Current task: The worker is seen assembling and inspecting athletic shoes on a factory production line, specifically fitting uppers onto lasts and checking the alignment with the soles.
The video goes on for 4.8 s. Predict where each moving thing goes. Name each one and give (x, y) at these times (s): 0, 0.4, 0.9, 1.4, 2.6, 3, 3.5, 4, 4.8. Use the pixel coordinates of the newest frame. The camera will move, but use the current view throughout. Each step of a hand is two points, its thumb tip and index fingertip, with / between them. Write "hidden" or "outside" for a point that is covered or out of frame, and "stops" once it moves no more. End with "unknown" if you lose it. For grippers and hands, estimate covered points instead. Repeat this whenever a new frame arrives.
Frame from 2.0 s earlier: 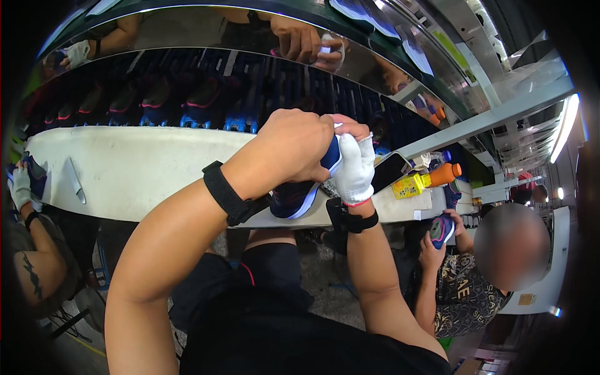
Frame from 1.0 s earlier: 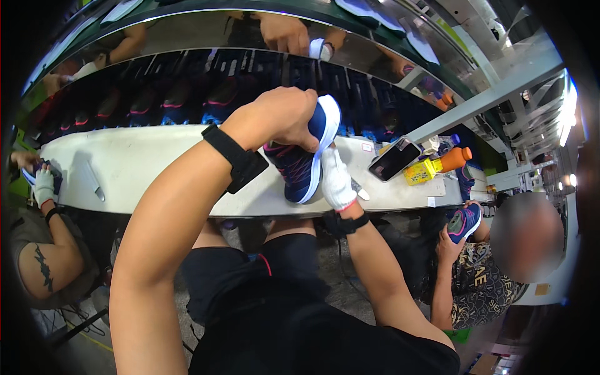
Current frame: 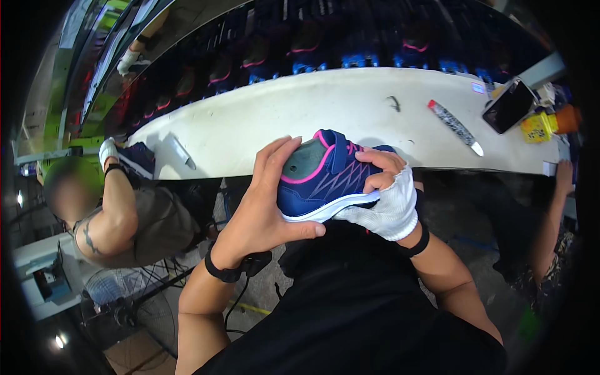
navy and pink sneaker with white sole: (333, 178) (325, 192) (328, 195) (320, 190) (333, 204) (338, 198) (362, 185) (323, 158) (324, 171)
left hand: (323, 233)/(298, 138) (316, 249)/(265, 152) (318, 259)/(300, 175) (314, 233)/(282, 180) (327, 261)/(326, 206) (329, 250)/(329, 191) (345, 219)/(331, 170) (271, 158)/(276, 148) (279, 181)/(271, 159)
right hand: (339, 216)/(370, 192) (342, 224)/(369, 201) (345, 225)/(370, 204) (337, 221)/(362, 200) (351, 241)/(341, 157) (357, 172)/(356, 144) (427, 195)/(428, 151) (373, 174)/(379, 160) (377, 184)/(372, 147)

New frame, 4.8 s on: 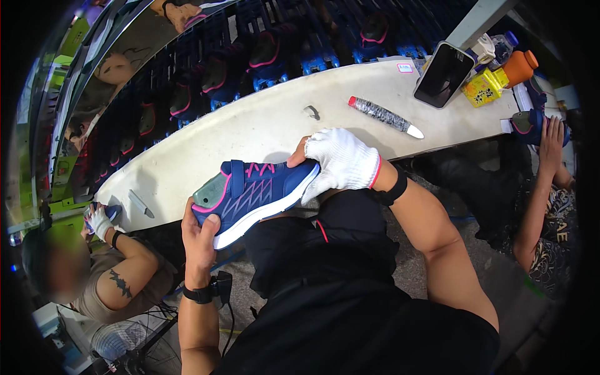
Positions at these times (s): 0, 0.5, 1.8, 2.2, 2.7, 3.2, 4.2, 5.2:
navy and pink sneaker with white sole: (255, 195) (250, 192) (389, 166) (551, 74) hidden hidden hidden hidden
navy and pink shoe upper on a last: hidden hidden (375, 25) (264, 124) (219, 157) (218, 161) (244, 143) (269, 160)
left hand: (214, 214)/(207, 194) (214, 212)/(201, 186) (384, 30)/(372, 24) (229, 134)/(239, 125) (262, 155)/(238, 122) (254, 158)/(235, 129) (270, 132)/(268, 118) (284, 167)/(258, 143)
right hand: (305, 199)/(293, 162) (296, 224)/(284, 149) (430, 219)/(465, 173) unknown

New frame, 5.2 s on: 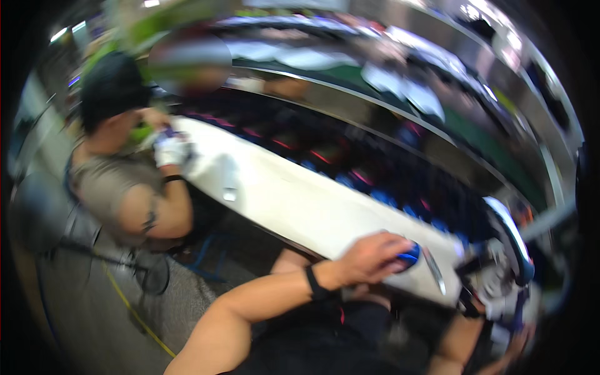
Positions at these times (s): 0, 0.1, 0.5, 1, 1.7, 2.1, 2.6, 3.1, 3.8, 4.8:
navy and pink shoe upper on a last: (398, 255) (401, 263) (403, 266) (398, 271) (382, 267) (360, 259) (382, 272) (409, 280) (380, 271) (420, 239)
white and blue shoe sole: (508, 239) (484, 260) (428, 301) (394, 294) (376, 287) (358, 274) (379, 295) (413, 305) (391, 286) (440, 235)
left hand: (397, 264)/(409, 244) (393, 278)/(407, 260) (388, 284)/(381, 273) (388, 300)/(377, 284) (375, 302)/(389, 252) (346, 284)/(356, 247) (367, 295)/(388, 265) (389, 303)/(393, 293) (362, 271)/(381, 250) (410, 254)/(417, 219)
right hand: (518, 247)/(525, 234) (504, 271)/(498, 255) (437, 313)/(437, 297) (385, 307)/(406, 296) (363, 295)/(382, 290) (361, 291)/(378, 284) (374, 299)/(403, 271) (405, 320)/(432, 288) (444, 264)/(426, 256) (455, 239)/(445, 208)

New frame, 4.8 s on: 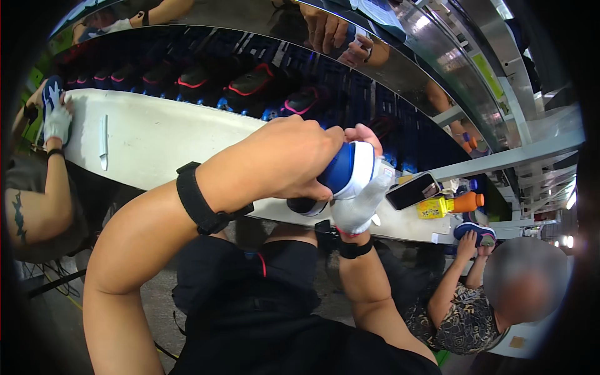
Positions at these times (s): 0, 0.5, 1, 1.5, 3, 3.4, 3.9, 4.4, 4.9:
navy and pink shoe upper on a last: (330, 173) (361, 192) (350, 184) (331, 182) (236, 222) (235, 224) (238, 218) (513, 149) outside
white and blue shoe sole: (360, 171) (380, 188) (377, 170) (369, 162) (241, 255) (252, 254) (259, 239) (487, 150) outside
left hand: (319, 195)/(322, 146) (340, 211)/(345, 171) (345, 191)/(351, 150) (344, 185)/(343, 141) (233, 279)/(208, 189) (226, 265)/(210, 192) (219, 249)/(201, 188) (336, 227)/(356, 179) (387, 156)/(377, 140)
right hand: (384, 174)/(362, 129) (387, 189)/(378, 169) (378, 169)/(378, 147) (383, 161)/(380, 130) (248, 255)/(269, 236) (251, 261)/(268, 209) (312, 192)/(296, 177) (495, 258)/(503, 226) (457, 46)/(462, 44)

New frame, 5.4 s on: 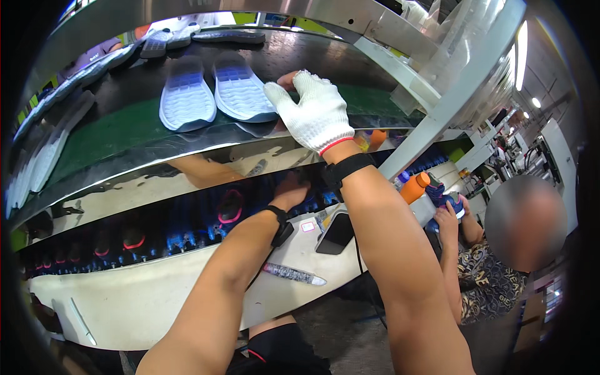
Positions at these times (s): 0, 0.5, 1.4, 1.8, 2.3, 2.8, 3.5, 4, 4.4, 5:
navy and pink shoe upper on a last: (298, 180) (176, 303) (206, 350) (217, 351) (206, 349) (184, 345) (219, 358) (214, 359) (176, 364) (144, 336)
white and blue shoe sole: (242, 90) (254, 86) outside (239, 371) (218, 369) (193, 362) (248, 372) outside (212, 373) (194, 321)
left hand: (310, 185)/(295, 178) (150, 303)/(145, 291) (213, 365)/(198, 354) outside/(213, 373) outside/(186, 368) outside/(165, 347) (228, 371)/(217, 363) (230, 372)/(217, 369) outside/(153, 356) (166, 350)/(140, 306)
right hand: (271, 90)/(286, 85) (266, 118)/(280, 104) outside/(267, 358) outside/(259, 363) (225, 374)/(245, 364) (221, 360)/(230, 346) outside/(241, 354) outside/(251, 368) (259, 321)/(237, 310) (193, 334)/(184, 279)

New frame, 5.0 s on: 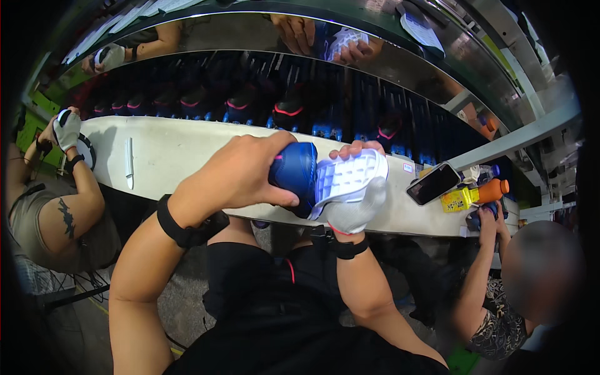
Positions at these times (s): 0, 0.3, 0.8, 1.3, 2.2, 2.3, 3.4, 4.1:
navy and pink shoe upper on a last: (292, 173) (324, 170) (358, 190) (354, 186) (330, 179) (331, 180) (241, 221) (232, 229)
white and blue shoe sole: (347, 180) (351, 170) (380, 185) (373, 174) (369, 161) (370, 162) (240, 254) (242, 259)
left hand: (289, 203)/(292, 149) (312, 198)/(313, 149) (340, 217)/(338, 175) (340, 206)/(339, 163) (339, 186)/(332, 144) (339, 189)/(333, 147) (232, 271)/(227, 217) (223, 263)/(201, 206)
right hand: (371, 179)/(365, 139) (355, 170)/(346, 131) (381, 183)/(377, 166) (370, 175)/(366, 165) (388, 164)/(374, 123) (384, 169)/(376, 124) (249, 261)/(273, 238) (252, 267)/(260, 211)

